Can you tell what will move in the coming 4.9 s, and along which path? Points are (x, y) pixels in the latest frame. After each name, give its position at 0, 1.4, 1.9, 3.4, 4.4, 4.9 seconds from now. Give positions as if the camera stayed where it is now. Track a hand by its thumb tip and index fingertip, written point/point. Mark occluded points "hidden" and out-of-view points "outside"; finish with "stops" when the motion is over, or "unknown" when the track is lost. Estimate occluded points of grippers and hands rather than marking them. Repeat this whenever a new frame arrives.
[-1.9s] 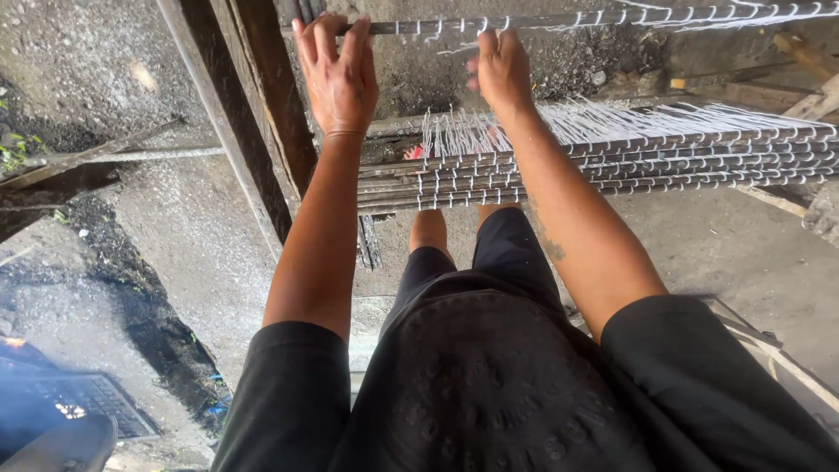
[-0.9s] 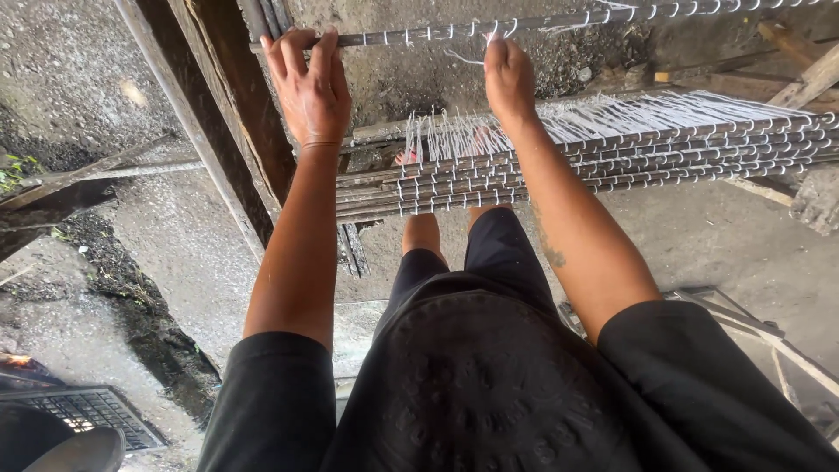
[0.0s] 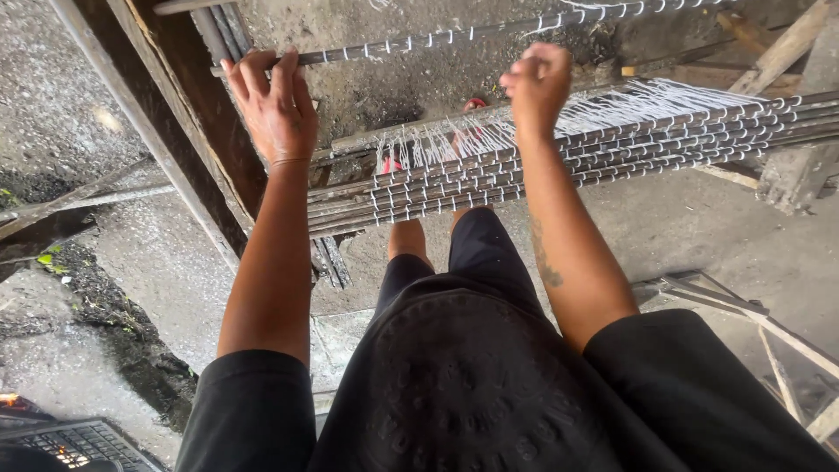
left hand: (290, 67)/(293, 52) (292, 64)/(296, 58) (291, 65)/(296, 57) (296, 67)/(298, 61) (281, 76)/(277, 70) (285, 74)/(282, 73)
right hand: (530, 62)/(530, 49) (579, 26)/(574, 23) (526, 39)/(524, 55) (564, 34)/(560, 53) (650, 26)/(643, 23) (582, 41)/(578, 57)

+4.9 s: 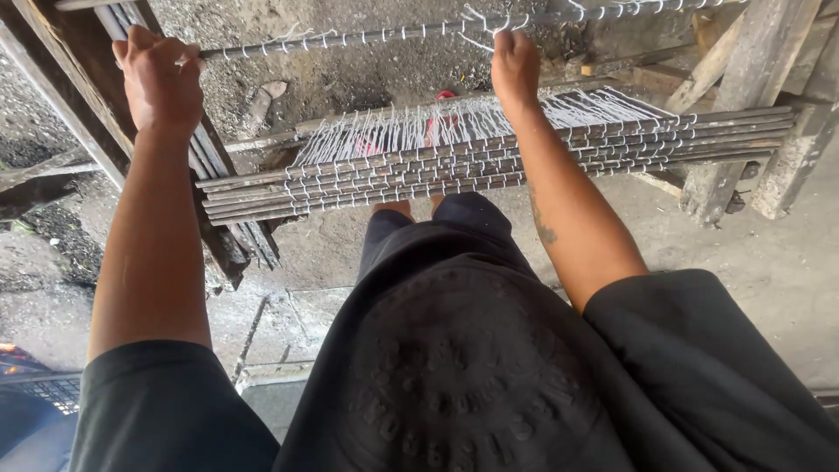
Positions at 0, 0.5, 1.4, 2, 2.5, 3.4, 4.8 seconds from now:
wooden rod hung with white strings: (452, 28) (454, 18) (466, 107) stops
left hand: (201, 58)/(197, 56) (197, 54)/(195, 42) (225, 144)/(224, 126) (240, 185)/(231, 138) (244, 198)/(230, 139) (236, 209)/(234, 143) (237, 210)/(235, 142)
right hand: (504, 38)/(500, 55) (508, 22)/(503, 30) (537, 171)/(530, 148) (561, 116)/(586, 88) (569, 120)/(575, 88) (592, 117)/(605, 81) (589, 127)/(583, 91)

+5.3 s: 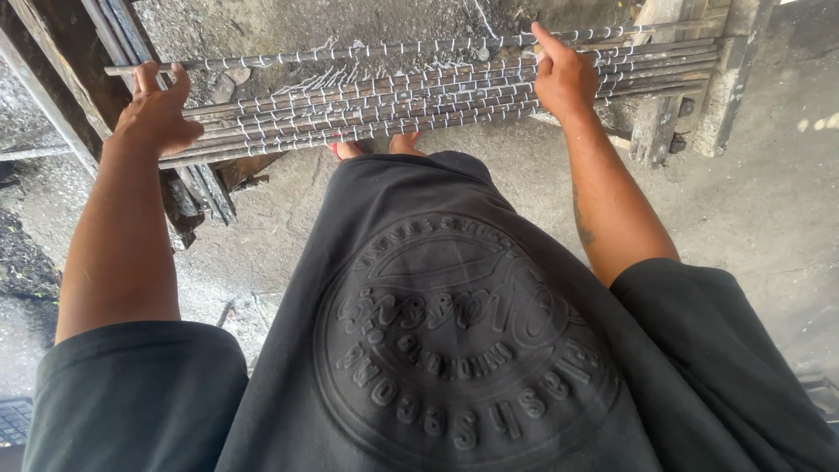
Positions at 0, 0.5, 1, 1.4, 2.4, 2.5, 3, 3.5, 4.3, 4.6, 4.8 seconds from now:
left hand: (186, 136)/(182, 66) (186, 135)/(182, 68) (189, 134)/(182, 66) (188, 135)/(184, 68) (190, 133)/(183, 66) (192, 131)/(184, 68) (193, 132)/(182, 67) (188, 134)/(182, 71) (200, 129)/(188, 73) (192, 121)/(205, 70) (206, 124)/(213, 71)
right hand: (547, 60)/(537, 25) (571, 52)/(590, 22) (574, 58)/(569, 24) (565, 58)/(562, 22) (588, 59)/(587, 23) (603, 51)/(612, 13) (639, 60)/(658, 18) (633, 62)/(640, 16) (649, 67)/(661, 19) (625, 62)/(641, 16) (627, 62)/(643, 14)

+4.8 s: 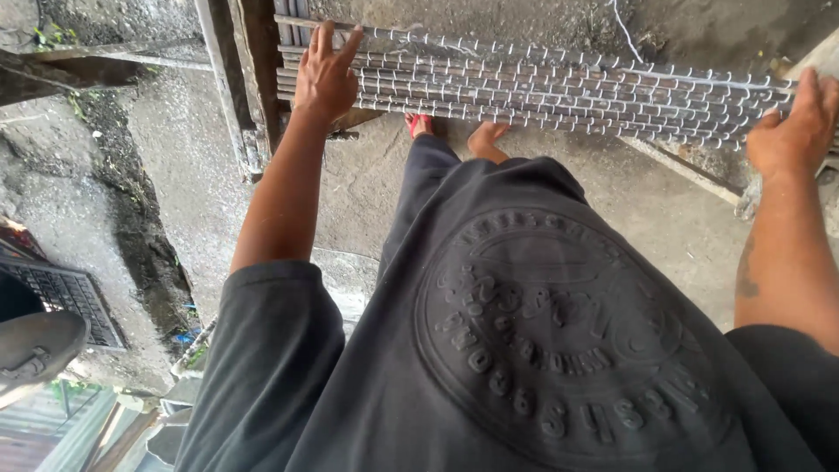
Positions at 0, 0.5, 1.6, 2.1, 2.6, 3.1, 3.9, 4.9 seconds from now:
wooden rod hung with white strings: (557, 56) (575, 65) (552, 66) stops
wooden rod hung with white strings: hidden hidden hidden outside outside (531, 30) (590, 30) (583, 34)
left hand: (337, 73)/(360, 25) (346, 61)/(375, 28) (327, 31)/outside outside outside outside (318, 43)/outside (371, 54)/(383, 4)
right hand: (779, 117)/(817, 69) (669, 205)/(664, 207) (652, 31)/outside (601, 63)/(602, 70) outside (568, 48)/(596, 3) (579, 71)/(595, 55) (403, 48)/(412, 5)

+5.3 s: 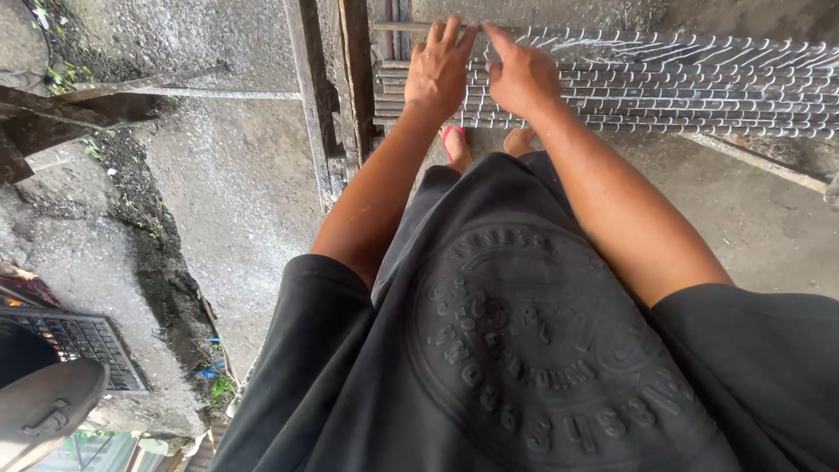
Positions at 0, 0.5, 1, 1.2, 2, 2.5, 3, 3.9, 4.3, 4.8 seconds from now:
left hand: (445, 69)/(474, 27) (442, 73)/(472, 25) (437, 72)/(464, 23) (423, 67)/(443, 21) (415, 78)/(430, 19) stops
right hand: (491, 65)/(488, 21) (504, 60)/(504, 19) (535, 48)/(537, 10) (557, 43)/(580, 12) (561, 42)/(563, 9) (594, 47)/(608, 22) (591, 54)/(595, 20) (555, 50)/(554, 13) (582, 49)/(584, 13) (635, 47)/(646, 10)

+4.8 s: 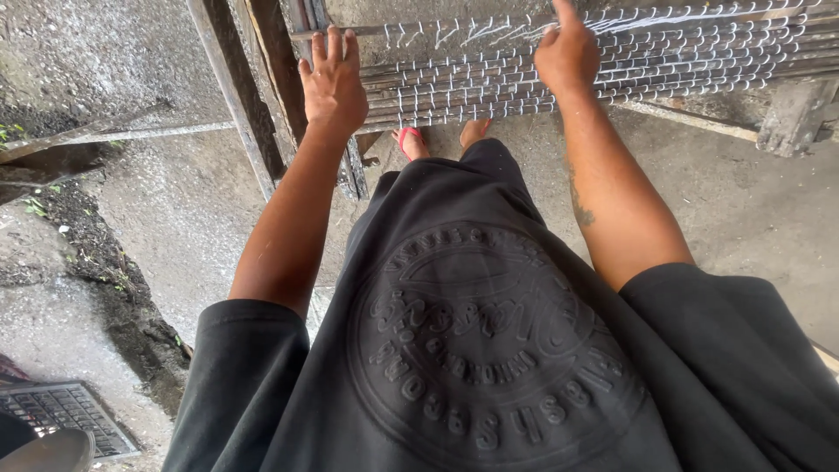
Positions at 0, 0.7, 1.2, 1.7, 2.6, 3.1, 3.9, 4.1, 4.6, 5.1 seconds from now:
wooden rod hung with white strings: (577, 18) (573, 19) (576, 19) (574, 18) (575, 17) (582, 17) (593, 22) (589, 23) stops
left hand: (341, 90)/(348, 29) (341, 89)/(348, 29) (342, 89)/(349, 29) (342, 90)/(349, 28) (339, 87)/(346, 28) (339, 85)/(348, 27) (357, 95)/(349, 32) (357, 98)/(351, 35) (351, 99)/(347, 37) (346, 100)/(346, 38)
right hand: (553, 31)/outside (537, 41)/(530, 9) (538, 42)/(525, 10) (573, 37)/(570, 2) (571, 40)/(564, 6) (619, 25)/outside (654, 28)/outside (650, 42)/(645, 10) (657, 39)/(657, 4) (642, 38)/(636, 4)

